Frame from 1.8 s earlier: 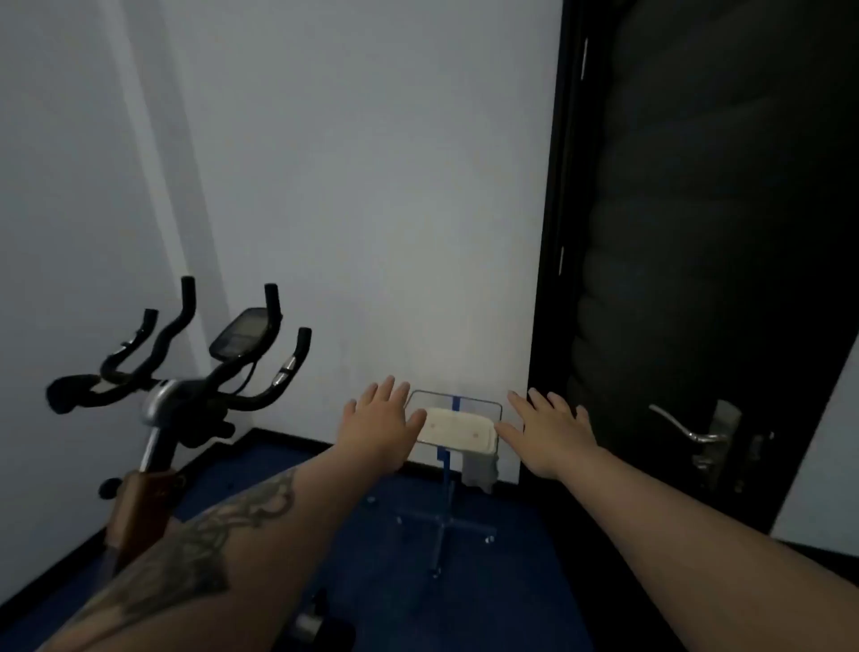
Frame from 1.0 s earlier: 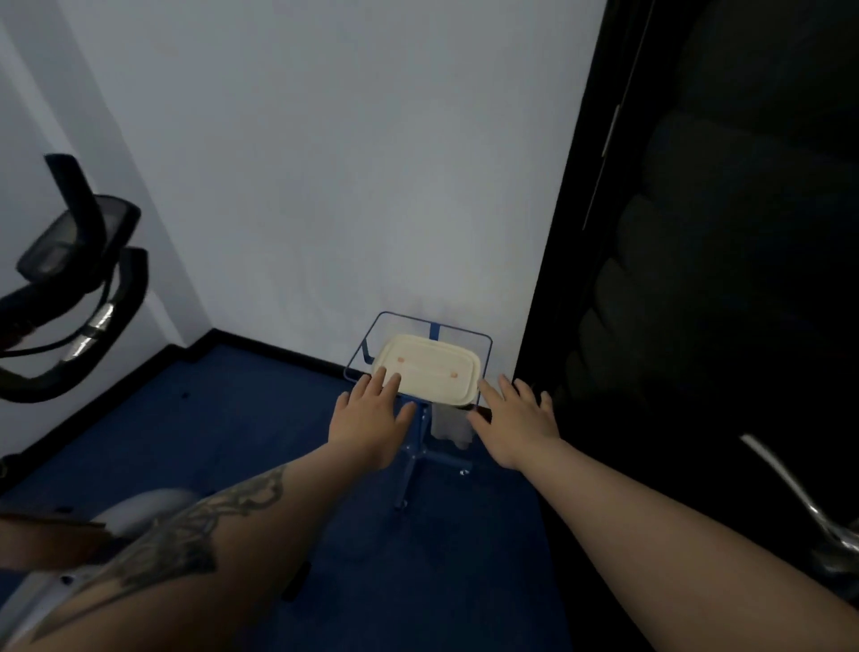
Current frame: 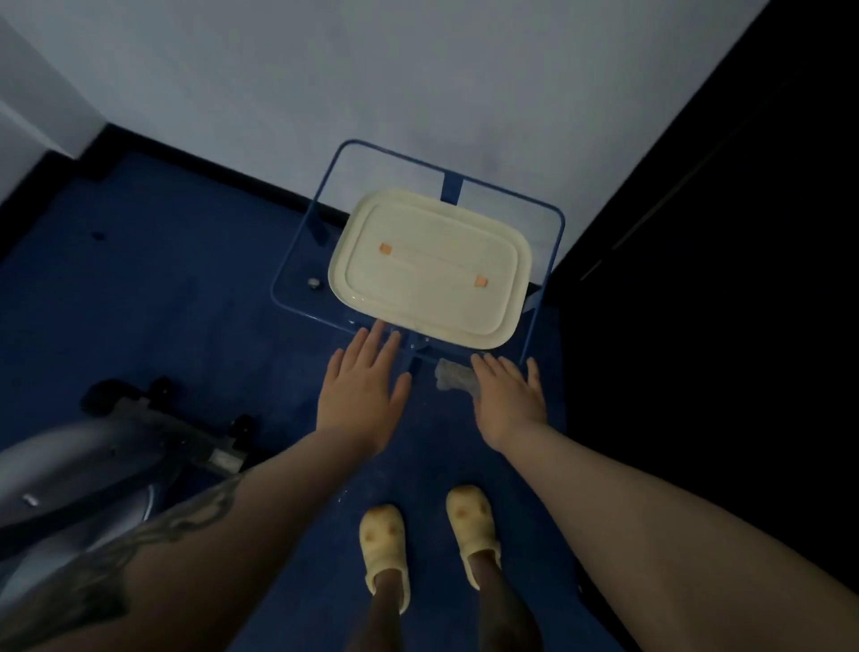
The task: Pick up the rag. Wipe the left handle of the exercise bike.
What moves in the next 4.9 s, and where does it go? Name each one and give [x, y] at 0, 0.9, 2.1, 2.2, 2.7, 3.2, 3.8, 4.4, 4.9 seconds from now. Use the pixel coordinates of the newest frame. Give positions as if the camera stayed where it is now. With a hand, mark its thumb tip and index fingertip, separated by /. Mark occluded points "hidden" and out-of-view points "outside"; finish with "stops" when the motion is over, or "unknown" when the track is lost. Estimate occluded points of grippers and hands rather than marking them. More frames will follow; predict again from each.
grey cleaning rag: [456, 376] [371, 437] outside outside hidden hidden hidden hidden outside
left hand: [405, 367]/[392, 322] [223, 501]/[169, 457] unknown
right hand: [487, 393]/[479, 344] [341, 421]/[354, 411] unknown

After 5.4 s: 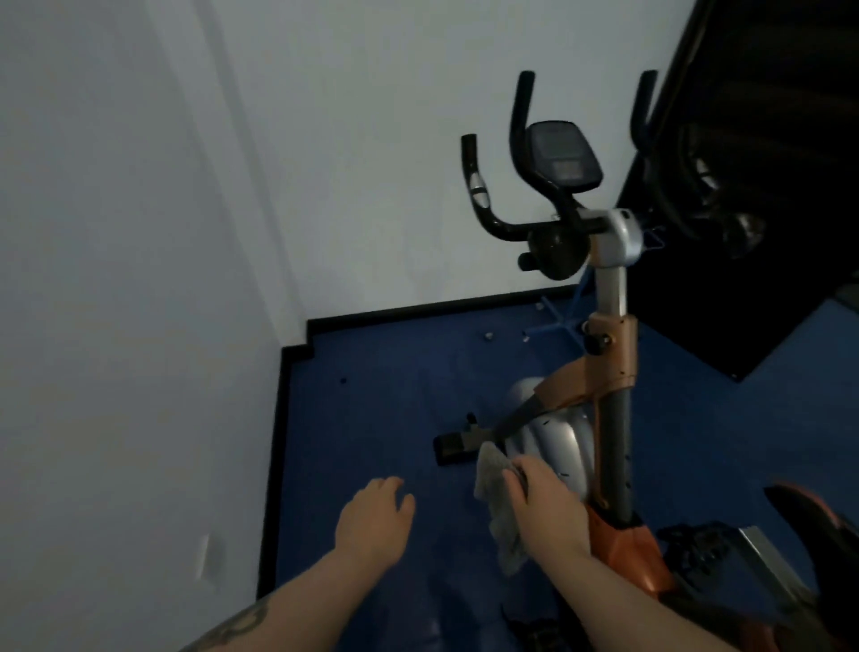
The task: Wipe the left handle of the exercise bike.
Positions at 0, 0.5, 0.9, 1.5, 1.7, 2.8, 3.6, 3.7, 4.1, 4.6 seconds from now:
grey cleaning rag: [498, 500] [559, 348] [604, 234] [584, 230] [581, 232] [609, 228] [563, 226] [563, 226] [571, 232] [589, 226]
left hand: [411, 489]/[401, 473] [518, 338]/[513, 327] [526, 243]/[523, 231] [517, 235]/[532, 230] [520, 236]/[536, 223] [525, 236]/[538, 224] [529, 241]/[538, 227] [529, 242]/[538, 228] [530, 242]/[535, 229] [515, 254]/[521, 245]
right hand: [505, 472]/[508, 484] [580, 328]/[575, 335] [614, 213]/[616, 215] [528, 224]/[519, 223] [534, 230]/[527, 221] [622, 205]/[614, 217] [575, 230]/[579, 217] [574, 235]/[583, 220] [596, 244]/[601, 225] [536, 220]/[526, 214]

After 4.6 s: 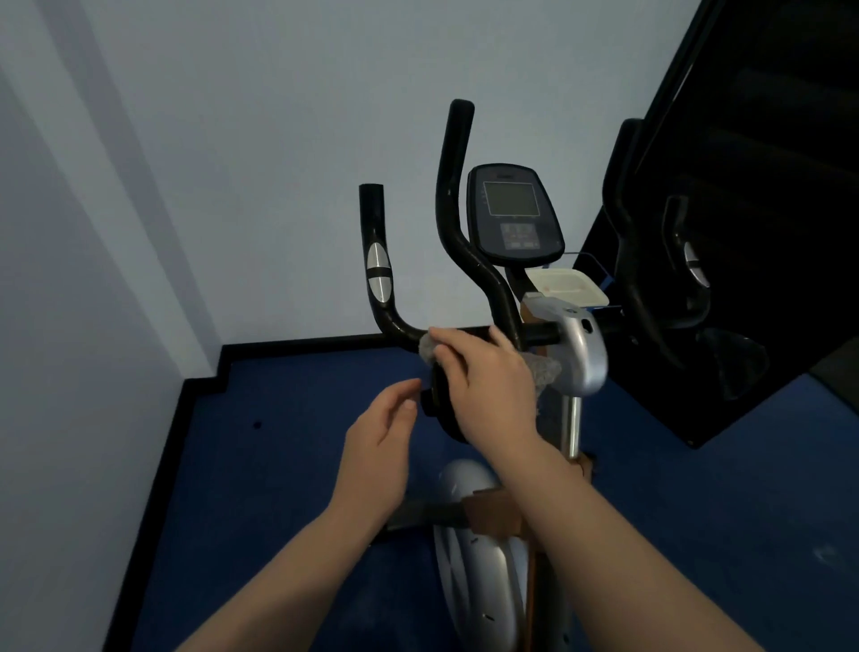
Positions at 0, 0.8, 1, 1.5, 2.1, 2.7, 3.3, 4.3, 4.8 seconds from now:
grey cleaning rag: [526, 368] [485, 423] [542, 397] [531, 266] [475, 245] [471, 140] [460, 134] [463, 225] [478, 254]
left hand: [408, 397]/[423, 377] [408, 400]/[440, 380] [417, 385]/[436, 363] [419, 235]/[437, 219] [414, 216]/[431, 201] [424, 133]/[441, 110] [432, 137]/[445, 119] [457, 207]/[456, 186] [466, 231]/[481, 222]
right hand: [445, 346]/[432, 334] [495, 423]/[472, 413] [571, 350]/[553, 338] [552, 215]/[560, 197] [459, 233]/[458, 224] [497, 83]/[484, 88] [451, 125]/[487, 96] [453, 212]/[456, 200] [468, 252]/[469, 234]

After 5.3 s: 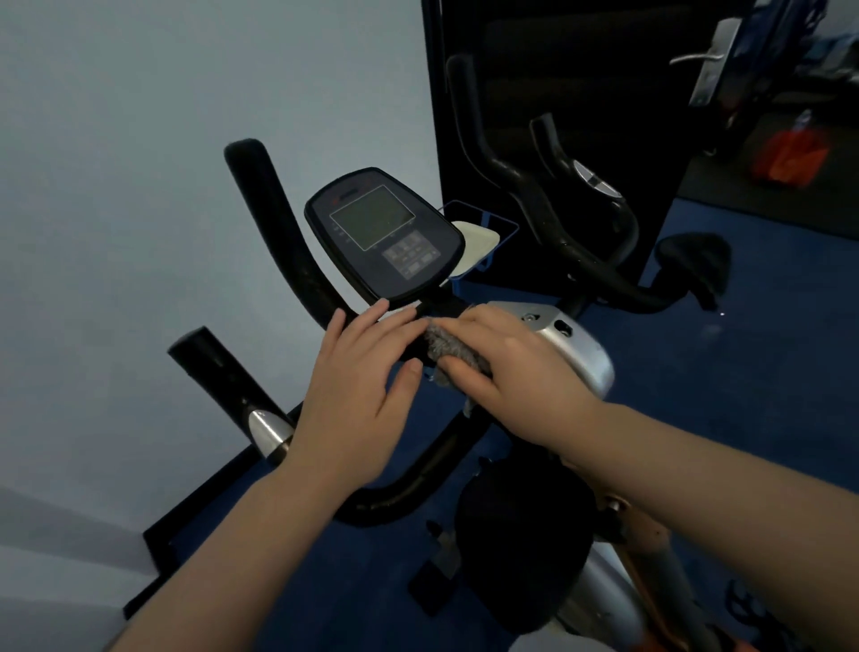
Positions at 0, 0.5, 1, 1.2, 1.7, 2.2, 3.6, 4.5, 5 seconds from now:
grey cleaning rag: [454, 354] [505, 391] [542, 423] [555, 434] [396, 298] [384, 330] [366, 297] [308, 304] [415, 350]
left hand: [417, 354]/[432, 314] [444, 390]/[466, 351] [466, 421]/[497, 378] [467, 415]/[497, 377] [313, 335]/[330, 295] [319, 335]/[339, 299] [212, 329]/[236, 297] [239, 363]/[260, 324] [294, 389]/[317, 360]
right hand: [442, 357]/[425, 317] [497, 392]/[481, 344] [538, 437]/[516, 383] [549, 446]/[523, 400] [367, 279]/[368, 243] [390, 354]/[371, 311] [344, 300]/[311, 263] [315, 326]/[295, 300] [425, 375]/[386, 347]

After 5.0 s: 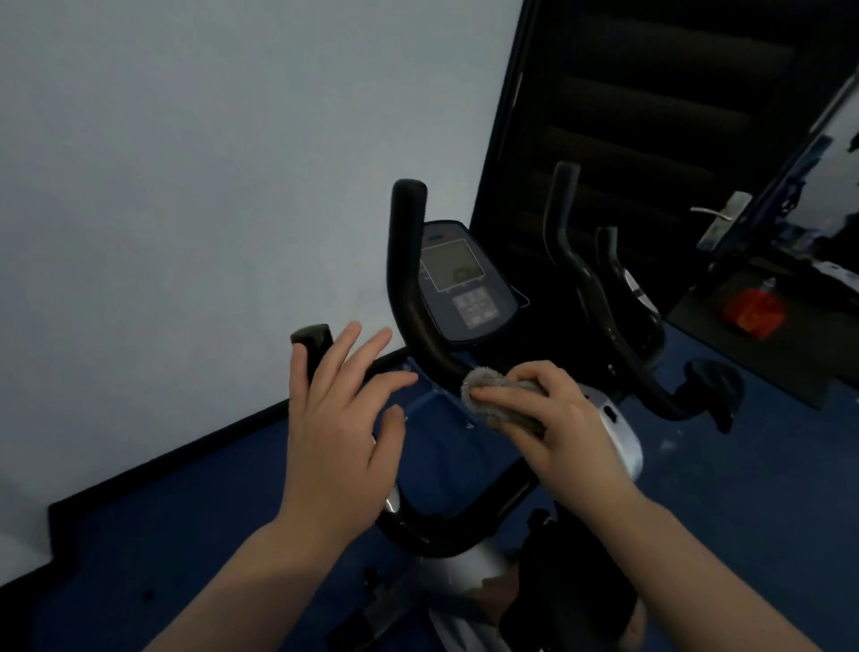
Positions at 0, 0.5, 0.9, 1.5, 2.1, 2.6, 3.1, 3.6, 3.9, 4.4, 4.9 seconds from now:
grey cleaning rag: [494, 398] [572, 446] [610, 506] [577, 413] [569, 434] [573, 436] [622, 431] [515, 450] [507, 483] [449, 522] [418, 522]
left hand: [393, 404]/[416, 383] [488, 416]/[515, 378] [558, 453]/[578, 422] [527, 427]/[543, 396] [528, 429]/[547, 395] [534, 428]/[546, 399] [533, 428]/[553, 392] [383, 405]/[405, 390] [342, 413]/[374, 399] [321, 383]/[342, 321] [312, 379]/[328, 312]
right hand: [494, 423]/[471, 388] [552, 445]/[548, 415] [590, 507]/[593, 482] [561, 410]/[559, 396] [573, 449]/[561, 424] [559, 436]/[543, 426] [629, 386]/[619, 373] [504, 460]/[498, 433] [502, 478]/[494, 451] [411, 529]/[418, 490] [373, 495]/[392, 449]

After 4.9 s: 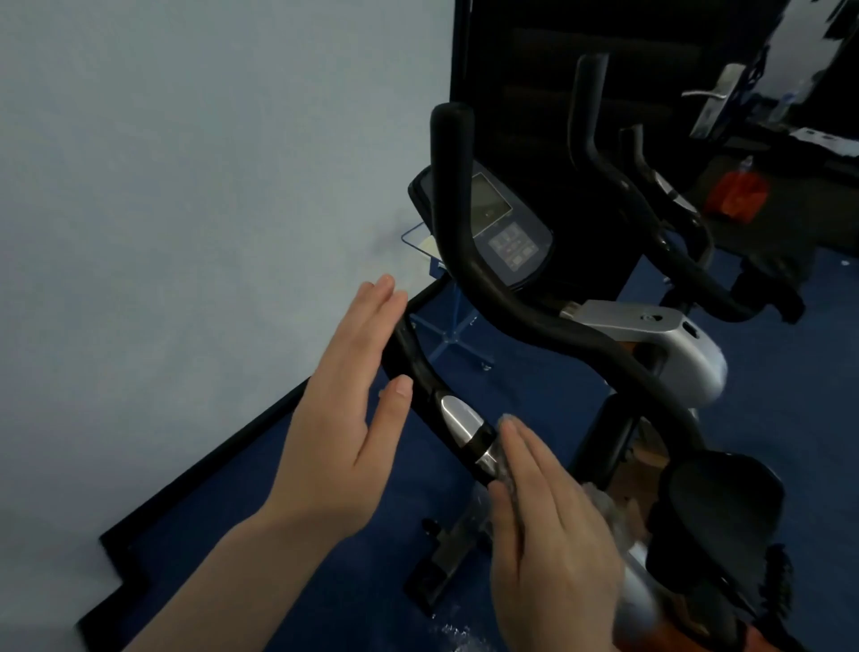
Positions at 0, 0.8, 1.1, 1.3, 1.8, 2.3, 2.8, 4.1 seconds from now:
grey cleaning rag: [557, 491] [384, 327] [384, 345] [405, 346] [474, 425] [559, 510] [592, 474] outside
left hand: [402, 367]/[402, 287] [365, 353]/[386, 291] [378, 382]/[376, 302] [379, 396]/[376, 313] [473, 440]/[474, 357] [486, 441]/[483, 369] [490, 439]/[474, 372] outside/[439, 643]
right hand: [498, 474]/[500, 421] [415, 264]/[368, 269] [398, 279]/[368, 287] [403, 321]/[398, 308] [461, 440]/[475, 397] [506, 501]/[532, 476] [593, 510]/[541, 466] outside

